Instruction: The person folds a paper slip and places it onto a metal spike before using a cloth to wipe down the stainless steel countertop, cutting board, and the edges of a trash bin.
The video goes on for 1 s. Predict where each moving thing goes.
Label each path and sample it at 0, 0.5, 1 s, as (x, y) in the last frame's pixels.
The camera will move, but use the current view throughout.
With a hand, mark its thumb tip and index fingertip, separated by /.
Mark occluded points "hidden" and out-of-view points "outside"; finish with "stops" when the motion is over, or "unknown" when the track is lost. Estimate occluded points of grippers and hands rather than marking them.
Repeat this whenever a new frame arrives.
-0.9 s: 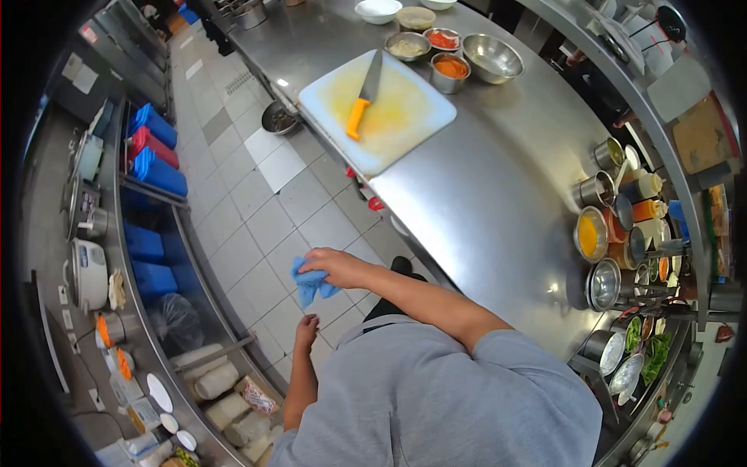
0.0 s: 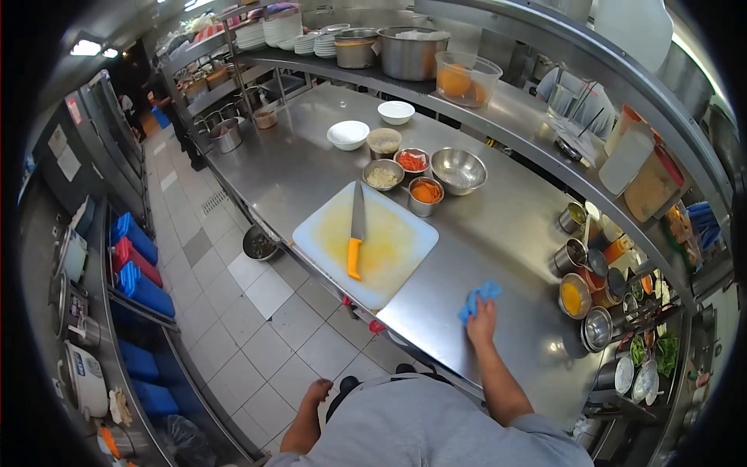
blue cleaning cloth: (479, 299) (463, 335) (486, 336)
left hand: (333, 383)/(333, 384) (312, 366)/(309, 365) (287, 397)/(289, 391)
right hand: (473, 317)/(480, 296) (459, 350)/(472, 335) (481, 331)/(502, 330)

